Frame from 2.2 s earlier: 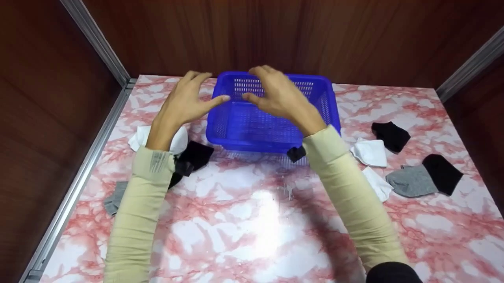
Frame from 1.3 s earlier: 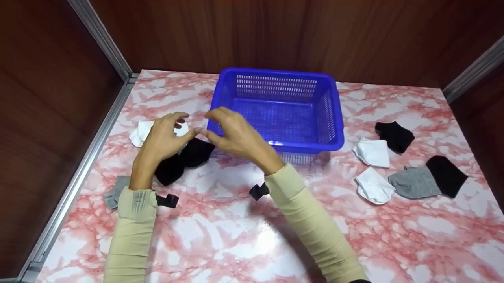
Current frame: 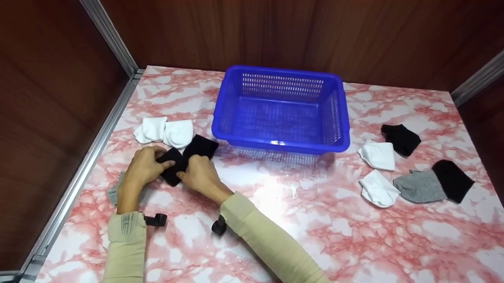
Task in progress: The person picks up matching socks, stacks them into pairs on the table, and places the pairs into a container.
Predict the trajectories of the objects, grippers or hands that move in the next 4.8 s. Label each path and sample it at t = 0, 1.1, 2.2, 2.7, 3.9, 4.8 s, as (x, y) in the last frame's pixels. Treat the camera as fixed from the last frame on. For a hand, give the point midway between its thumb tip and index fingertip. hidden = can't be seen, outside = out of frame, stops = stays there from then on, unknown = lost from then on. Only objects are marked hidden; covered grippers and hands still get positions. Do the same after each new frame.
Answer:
black ankle sock: (172, 167) (205, 168) (269, 184) (267, 184) (275, 185) (277, 189)
left hand: (175, 154) (208, 155) (265, 172) (261, 169) (263, 173) (264, 191)
right hand: (187, 173) (223, 166) (288, 179) (284, 182) (303, 177) (303, 197)

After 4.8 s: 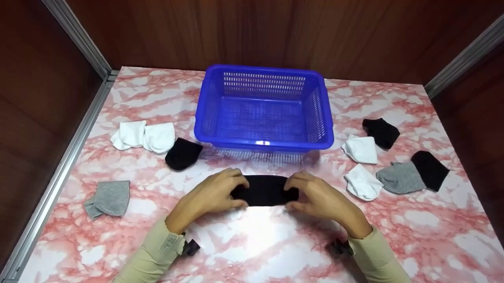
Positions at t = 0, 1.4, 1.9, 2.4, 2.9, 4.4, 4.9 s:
black ankle sock: (265, 190) (267, 175) (265, 178) stops
left hand: (252, 193) (247, 172) (245, 167) (243, 169) (242, 170) (242, 151) (241, 125)
right hand: (290, 195) (294, 173) (299, 169) (292, 178) (293, 174) (321, 166) (358, 152)

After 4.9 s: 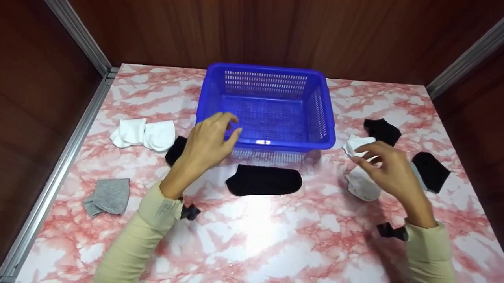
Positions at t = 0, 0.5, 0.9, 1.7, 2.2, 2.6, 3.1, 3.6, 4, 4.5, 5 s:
black ankle sock: (432, 171) (432, 171) (432, 171) (427, 172) (427, 174) (428, 175) (432, 163) (425, 156) (405, 155) (369, 166) (335, 177)
left hand: (242, 124) (231, 92) (224, 86) (216, 88) (212, 90) (212, 89) (211, 90) (212, 90) (211, 90) (213, 83) (235, 98)
right hand: (359, 153) (403, 143) (422, 141) (435, 156) (430, 162) (435, 160) (452, 146) (444, 137) (423, 135) (385, 144) (347, 155)

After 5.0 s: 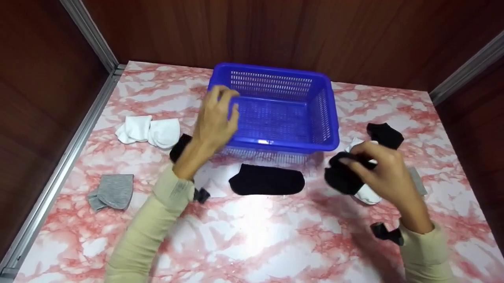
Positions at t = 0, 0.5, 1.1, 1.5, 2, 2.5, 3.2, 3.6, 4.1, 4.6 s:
black ankle sock: (345, 174) (305, 193) (290, 196) (287, 197) (287, 196) (298, 188) (292, 196) (295, 194) (278, 198) (273, 191)
left hand: (241, 98) (282, 176) (279, 190) (284, 175) (279, 176) (260, 180) (252, 172) (277, 178) (293, 185) (277, 179)
right hand: (351, 158) (307, 174) (302, 176) (297, 187) (299, 189) (330, 184) (321, 192) (318, 188) (293, 186) (286, 186)

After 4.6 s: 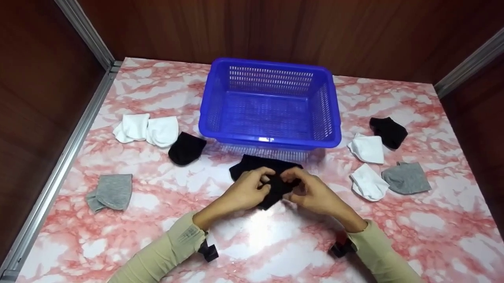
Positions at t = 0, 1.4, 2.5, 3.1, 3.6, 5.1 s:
black ankle sock: (260, 164) (260, 164) hidden hidden (264, 183) (265, 177)
black ankle sock: (274, 189) (275, 167) (272, 180) (272, 180) (271, 178) (275, 171)
left hand: (278, 177) (257, 153) (251, 169) (252, 173) (250, 167) (252, 159)
right hand: (288, 184) (305, 162) (303, 173) (306, 178) (308, 175) (319, 169)

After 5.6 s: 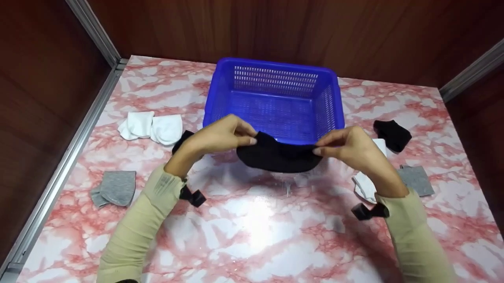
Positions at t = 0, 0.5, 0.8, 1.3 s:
black ankle sock: (278, 157) (281, 134) (280, 122) (276, 104)
black ankle sock: (279, 155) (282, 132) (280, 120) (276, 102)
left hand: (261, 138) (264, 116) (264, 104) (254, 87)
right hand: (319, 147) (324, 125) (323, 109) (315, 89)

